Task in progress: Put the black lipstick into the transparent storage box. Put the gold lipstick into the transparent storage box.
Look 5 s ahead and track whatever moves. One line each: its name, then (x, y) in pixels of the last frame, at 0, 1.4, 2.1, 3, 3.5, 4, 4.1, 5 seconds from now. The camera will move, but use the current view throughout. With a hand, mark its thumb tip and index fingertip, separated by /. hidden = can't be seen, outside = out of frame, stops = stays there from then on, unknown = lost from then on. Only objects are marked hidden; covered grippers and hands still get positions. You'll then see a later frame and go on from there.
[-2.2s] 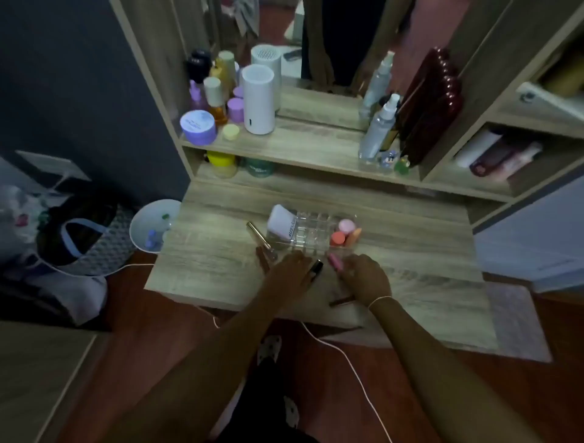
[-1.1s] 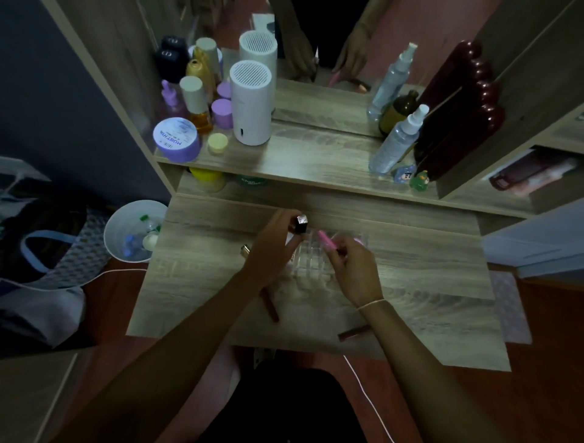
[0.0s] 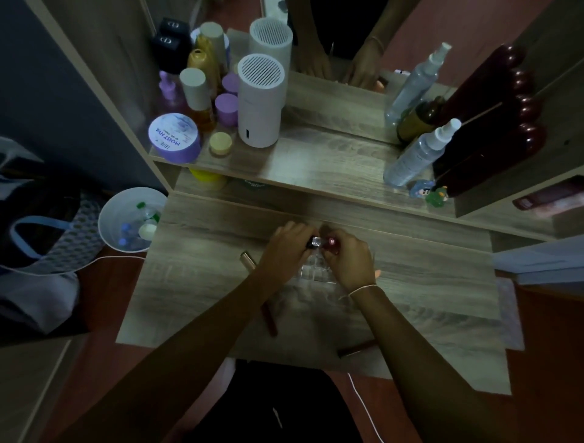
gold lipstick: (248, 262) (259, 270) (262, 280) (365, 252) (343, 245) stops
reddish-brown lipstick: (269, 319) (263, 317) (227, 304) (306, 259) (307, 254) (306, 256) (305, 257) (311, 260)
left hand: (313, 246)/(314, 235) (269, 305)/(253, 292) (240, 305)/(227, 282) (313, 260)/(312, 249) (314, 258)/(313, 248) (310, 261)/(311, 255) (309, 262)/(309, 255) (303, 286)/(308, 278)
right hand: (326, 251)/(326, 237) (276, 291)/(278, 284) (274, 297)/(279, 282) (366, 256)/(372, 249) (345, 247)/(349, 236) (341, 246)/(345, 236) (340, 247)/(344, 235) (384, 274)/(394, 259)

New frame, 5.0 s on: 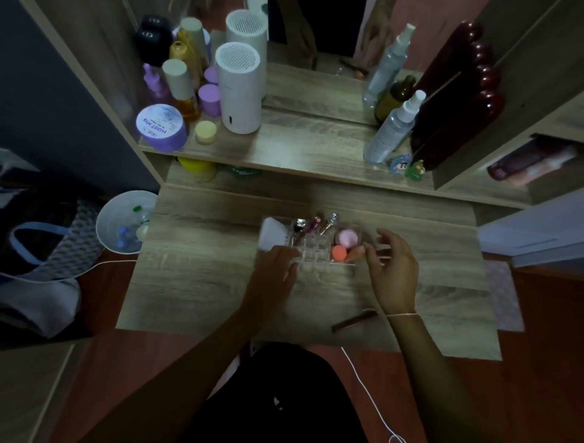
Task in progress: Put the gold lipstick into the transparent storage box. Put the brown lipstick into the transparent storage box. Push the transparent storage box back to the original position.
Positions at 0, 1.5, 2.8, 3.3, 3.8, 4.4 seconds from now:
dark brown lipstick: (353, 321) (333, 266) (318, 241) (320, 241) (328, 234) (328, 234)
left hand: (292, 262)/(296, 255) (292, 295)/(296, 268) (293, 283)/(293, 255) (303, 263)/(299, 233) (271, 275)/(258, 250) (273, 282)/(257, 252)
right hand: (368, 245)/(376, 231) (335, 259)/(339, 241) (311, 244)/(315, 237) (312, 245)/(316, 238) (337, 295)/(361, 271) (332, 288)/(358, 263)

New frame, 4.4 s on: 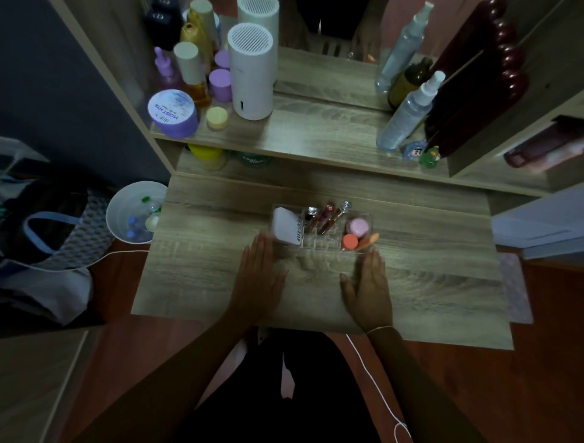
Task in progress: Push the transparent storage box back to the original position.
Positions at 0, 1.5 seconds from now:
transparent storage box: (322, 231) (392, 230)
left hand: (285, 269)/(268, 240) (355, 270)/(342, 234)
right hand: (343, 277)/(370, 251) (414, 272)/(437, 252)

